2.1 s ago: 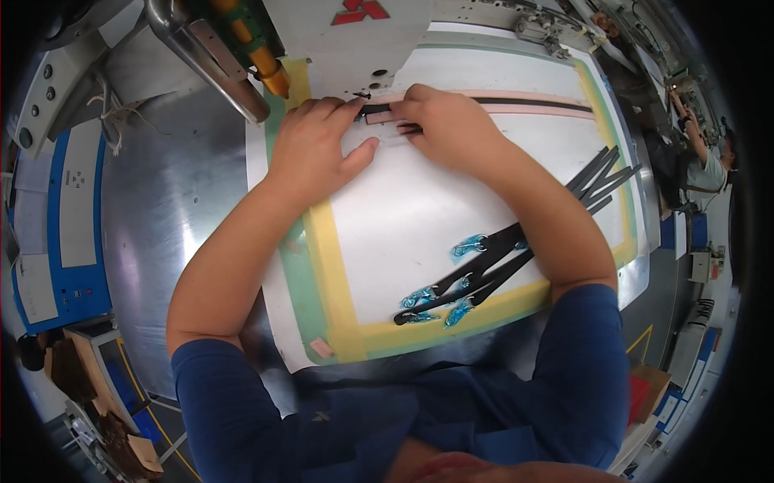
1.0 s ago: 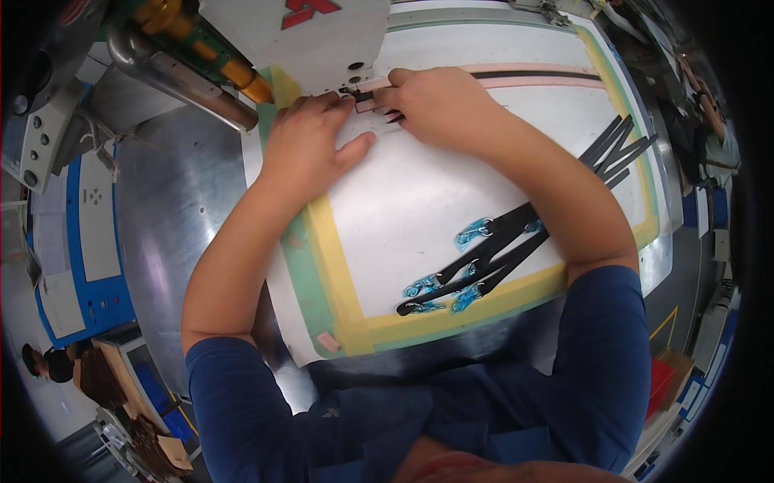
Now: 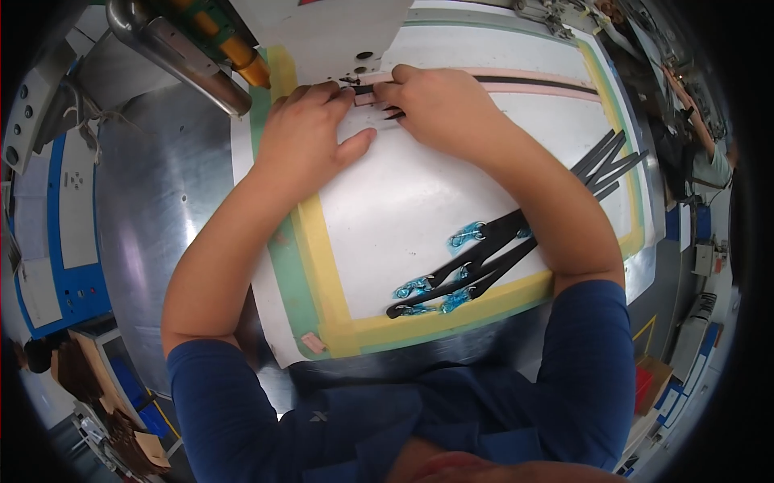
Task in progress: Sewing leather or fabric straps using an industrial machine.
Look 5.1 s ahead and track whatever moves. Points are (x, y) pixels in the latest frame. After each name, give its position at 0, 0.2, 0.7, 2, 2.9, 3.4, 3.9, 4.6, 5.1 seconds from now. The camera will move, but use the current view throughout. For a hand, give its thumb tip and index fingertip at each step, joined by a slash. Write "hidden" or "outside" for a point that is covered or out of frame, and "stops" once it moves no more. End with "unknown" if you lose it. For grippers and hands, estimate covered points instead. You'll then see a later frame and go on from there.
left hand: (363, 133)/(346, 93) (368, 125)/(351, 96) (370, 121)/(355, 101) (417, 128)/(386, 88) (467, 127)/(436, 79) (490, 127)/(462, 78) (507, 126)/(479, 78) (532, 119)/(507, 77) (550, 120)/(530, 81)
right hand: (404, 108)/(391, 100) (398, 114)/(389, 101) (402, 114)/(392, 97) (493, 92)/(472, 82) (526, 94)/(504, 84) (552, 98)/(530, 88) (573, 101)/(551, 89) (575, 104)/(557, 92) (572, 106)/(555, 95)

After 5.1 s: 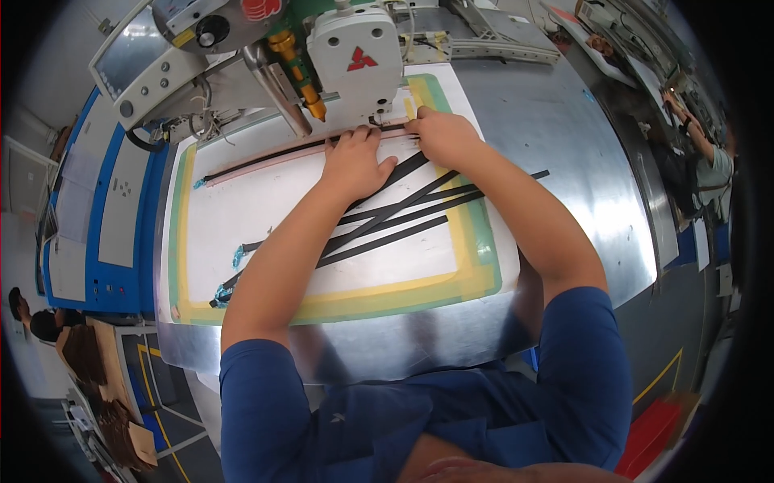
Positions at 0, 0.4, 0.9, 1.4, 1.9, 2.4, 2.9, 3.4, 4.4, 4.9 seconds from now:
black strap with blue-wrapped clasp: (305, 146) (300, 146) (295, 149) (321, 143) (328, 140) (325, 142) (344, 135) (403, 124) (464, 115) (458, 116)
bunch of black straps with blue-wrapped clasps: (357, 220) (357, 220) (357, 220) (357, 220) (357, 220) (357, 220) (397, 231) (418, 224) (475, 215) (475, 215)
left hand: (391, 162)/(374, 130) (403, 159)/(385, 129) (348, 172)/(329, 144) (254, 187)/(239, 167) (263, 180)/(250, 162) (261, 179)/(246, 163) (292, 173)/(270, 153) (322, 173)/(308, 143) (371, 153)/(362, 132) (379, 155)/(369, 127)
right hand: (429, 140)/(413, 135) (426, 145)/(410, 135) (422, 146)/(405, 132) (440, 138)/(432, 126) (439, 128)/(432, 117) (436, 129)/(432, 114) (448, 236)/(429, 194) (455, 211)/(447, 183) (430, 132)/(422, 121) (419, 139)/(405, 132)

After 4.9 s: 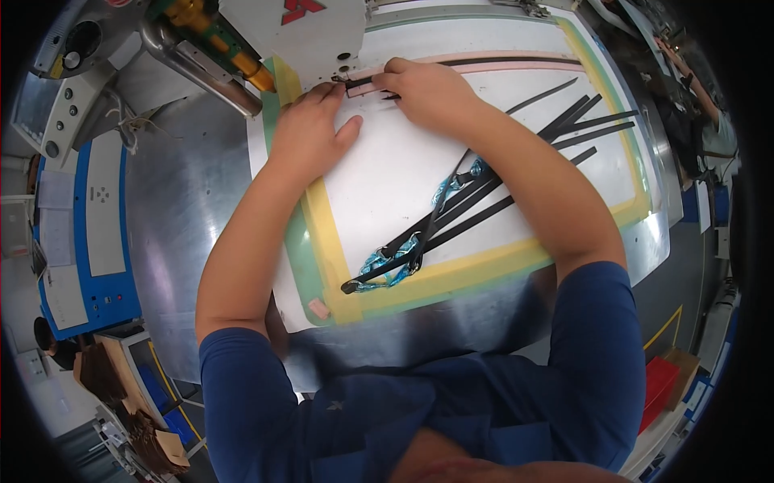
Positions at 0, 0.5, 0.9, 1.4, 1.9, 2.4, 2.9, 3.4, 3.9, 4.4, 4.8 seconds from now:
black strap with blue-wrapped clasp: (450, 63) (448, 64) (451, 64) (447, 64) (456, 63) (455, 62) (451, 62) (460, 60) (453, 61) (431, 65) (418, 65)
small black thread snips: (391, 98) (396, 98) (399, 97) (401, 94) (400, 93) (434, 81) hidden hidden hidden hidden hidden
left hand: (353, 118)/(338, 85) (362, 120)/(340, 89) (370, 119)/(343, 89) (373, 115)/(347, 91) (377, 113)/(349, 87) (373, 113)/(350, 87) (378, 114)/(357, 86) (391, 112)/(370, 82) (412, 108)/(390, 74) (409, 108)/(386, 75) (421, 107)/(395, 74)
right hand: (402, 94)/(383, 86) (403, 97)/(382, 85) (404, 97)/(383, 83) (406, 95)/(384, 81) (408, 92)/(386, 81) (445, 80)/(424, 70) (439, 81)/(420, 76) (454, 80)/(433, 73) (480, 78)/(461, 70) (491, 77)/(468, 68) (500, 75)/(477, 68)

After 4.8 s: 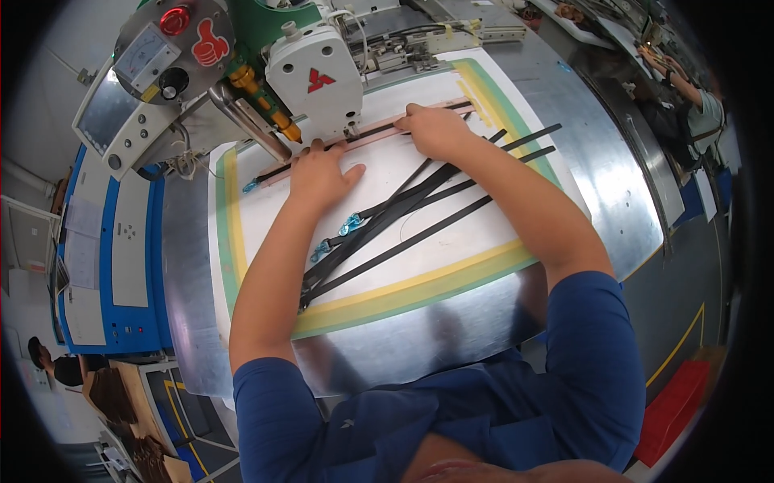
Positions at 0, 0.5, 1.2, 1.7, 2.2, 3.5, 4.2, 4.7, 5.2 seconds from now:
black strap with blue-wrapped clasp: (354, 138) (331, 148) (303, 159) (291, 167) (272, 173) (274, 236) (275, 265) (300, 198) (725, 175)
small black thread snips: hidden hidden hidden hidden hidden (398, 148) (347, 158) (448, 109) hidden
left hand: (358, 170)/(341, 146) (362, 174)/(346, 147) (366, 171)/(345, 144) (366, 174)/(347, 145) (368, 171)/(345, 140) (190, 314)/(197, 325) (201, 346)/(210, 360) (182, 309)/(176, 298) (203, 276)/(199, 276)
right hand: (420, 131)/(404, 129) (426, 129)/(405, 126) (424, 130)/(404, 125) (401, 141)/(382, 134) (398, 147)/(378, 139) (396, 159)/(391, 139) (357, 162)/(350, 154) (422, 120)/(425, 116) unknown

